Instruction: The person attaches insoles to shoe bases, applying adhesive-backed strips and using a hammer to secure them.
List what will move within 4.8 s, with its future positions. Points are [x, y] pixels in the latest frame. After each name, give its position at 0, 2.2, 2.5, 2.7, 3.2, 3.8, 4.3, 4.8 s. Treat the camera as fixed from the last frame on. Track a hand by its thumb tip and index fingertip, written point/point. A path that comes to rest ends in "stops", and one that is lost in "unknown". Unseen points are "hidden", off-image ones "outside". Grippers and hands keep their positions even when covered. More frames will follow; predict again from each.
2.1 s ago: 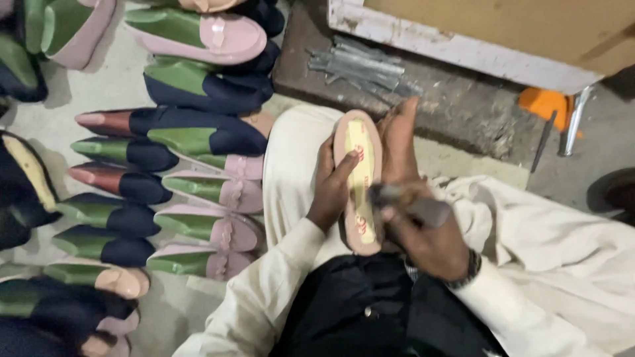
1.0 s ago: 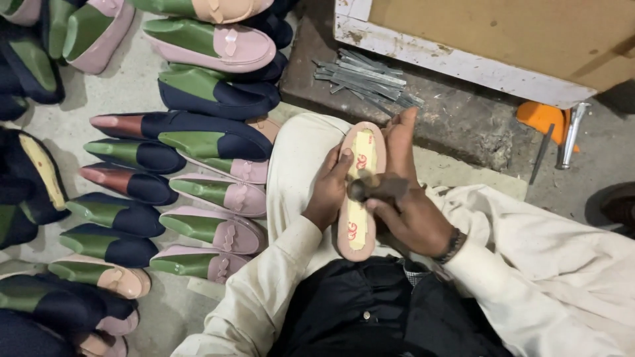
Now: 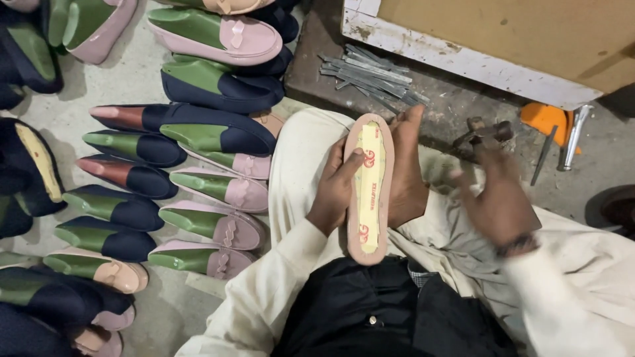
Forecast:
peach loafer: [369, 188] [7, 264] stops
navy loafer on green last: [216, 131] [216, 151] [283, 185] [383, 195] [386, 178] [387, 176] [384, 180] [388, 188]
thin metal shank strip: hidden hidden hidden hidden hidden hidden [422, 66] [407, 129]
left hand: [360, 151]/[359, 134] [206, 159]/[214, 135] [251, 199]/[260, 170] [342, 207]/[342, 176] [411, 222]/[354, 167] [414, 212]/[356, 164] [375, 188]/[359, 167] [359, 191]/[360, 178]
right hand: [460, 169]/[475, 146] [429, 166]/[424, 146] [437, 237]/[448, 172] [366, 260]/[372, 208] [404, 88]/[404, 82] [370, 76]/[377, 80] [430, 35]/[431, 12] [401, 42]/[383, 32]

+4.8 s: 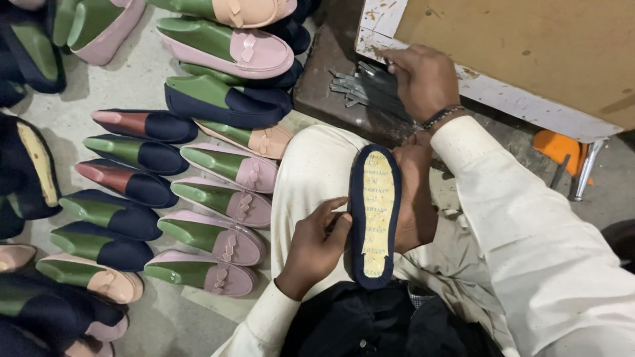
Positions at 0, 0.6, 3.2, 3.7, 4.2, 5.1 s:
navy loafer on green last: [375, 216] [370, 210] [356, 237] stops
thin metal shank strip: [400, 153] [381, 216] hidden [359, 241] stops
yellow adhesive strip: hidden hidden hidden outside [407, 157] [425, 231]
brown sliding cabinet door: [526, 55] [526, 55] hidden hidden [582, 45] [582, 45]
left hand: [347, 216]/[350, 200] [344, 214]/[348, 200] [486, 1]/outside outside [408, 193]/[412, 182] [425, 269]/[425, 235]
right hand: [399, 62]/[381, 52] [391, 180]/[393, 168] unknown

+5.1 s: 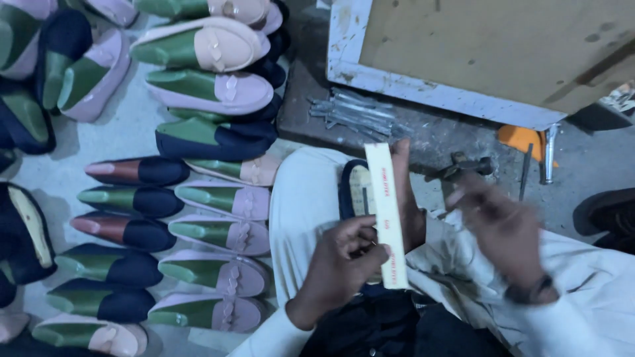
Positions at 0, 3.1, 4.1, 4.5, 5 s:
yellow adhesive strip: hidden [450, 38] [357, 112] [362, 133] [400, 182]
brown sliding cabinet door: [486, 55] hidden hidden hidden outside
left hand: [391, 249]/[389, 221] [411, 72]/[430, 62] [354, 100]/[351, 114] [352, 107]/[349, 119] [405, 152]/[403, 146]

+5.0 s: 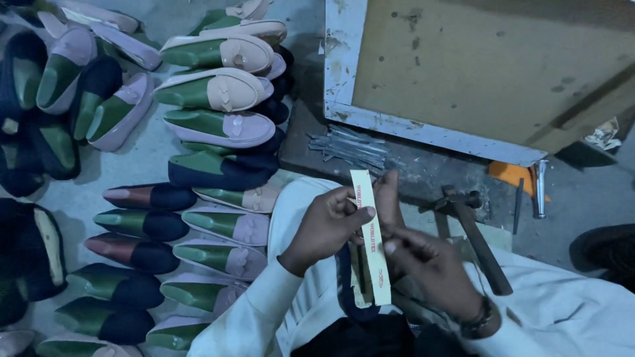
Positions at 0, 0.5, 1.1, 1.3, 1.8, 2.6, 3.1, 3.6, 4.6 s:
wooden-handled hammer: [468, 220] [468, 220] [468, 220] [468, 220] [468, 220] [449, 195] [375, 250] [355, 182] [352, 166]
navy loafer on green last: [357, 270] [360, 242] [366, 245] [365, 244] [365, 243] [361, 241] [356, 236] stops
left hand: [374, 210]/[375, 203] [342, 199]/[346, 184] [363, 209]/[367, 195] [364, 210]/[367, 196] [363, 211]/[365, 195] [358, 251]/[362, 192] [356, 251]/[358, 191] [365, 247]/[346, 191] [348, 213]/[336, 197]
right hand: [389, 250]/[382, 228] [376, 248]/[379, 225] [376, 247]/[379, 228] [375, 247]/[377, 227] [377, 257]/[376, 242] [455, 210]/[455, 179] [381, 275]/[369, 252] [365, 198]/[360, 179] [347, 190]/[358, 187]

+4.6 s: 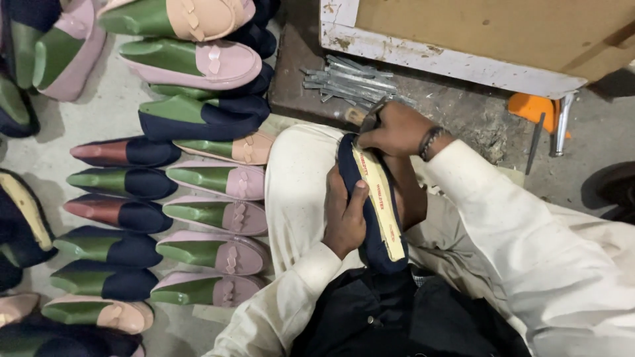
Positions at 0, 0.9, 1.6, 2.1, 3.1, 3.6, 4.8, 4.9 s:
wooden-handled hammer: [369, 119] [395, 256] [408, 240] [410, 236] [488, 143] [411, 252] [396, 215] [398, 204]
navy loafer on green last: [373, 204] [358, 198] [357, 200] [355, 195] [368, 206] [357, 207] stops
yellow adhesive strip: [381, 203] [364, 195] [366, 198] [363, 194] [373, 202] [369, 202] [364, 206] [363, 207]
left hand: [360, 176]/[344, 154] [362, 174]/[341, 156] [359, 175]/[340, 163] [356, 171]/[338, 160] [359, 163]/[334, 145] [355, 171]/[331, 153] [344, 160]/[340, 152] [342, 161]/[340, 152]
right hand: [355, 144]/[367, 140] [375, 265]/[373, 242] [386, 244]/[388, 226] [386, 240]/[401, 220] [464, 147]/[480, 133] [396, 263]/[397, 239] [387, 215]/[385, 219] [374, 202]/[380, 219]

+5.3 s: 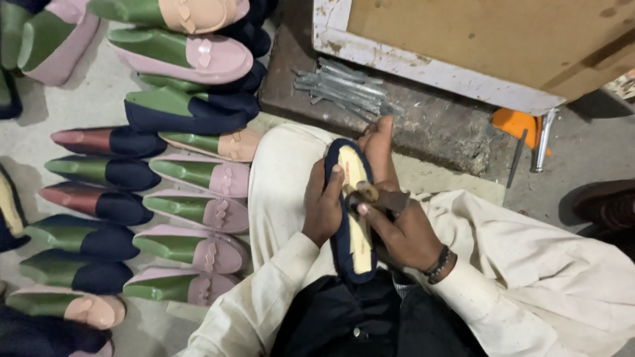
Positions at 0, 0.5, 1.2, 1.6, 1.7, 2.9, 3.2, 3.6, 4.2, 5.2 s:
wooden-handled hammer: [381, 200] [455, 156] hidden hidden hidden [449, 154] stops
navy loafer on green last: [351, 210] [344, 208] [228, 207] outside outside hidden hidden hidden hidden hidden
pink loafer on green last: [189, 249] [189, 249] [189, 249] [189, 249] [189, 249] [341, 217] [350, 199] [348, 178] [347, 190] [339, 178]
thin metal shank strip: hidden hidden hidden hidden hidden hidden hidden hidden [355, 66] [358, 149]
left hand: [336, 158]/[335, 150] [344, 169]/[341, 160] [255, 241]/[263, 222] outside outside [375, 220]/[323, 167] [380, 219]/[323, 156] [368, 204]/[321, 144] [340, 162]/[325, 142] [354, 188]/[351, 197]
right hand: [366, 187]/[362, 197] [450, 181]/[462, 146] [329, 217]/[325, 186] unknown

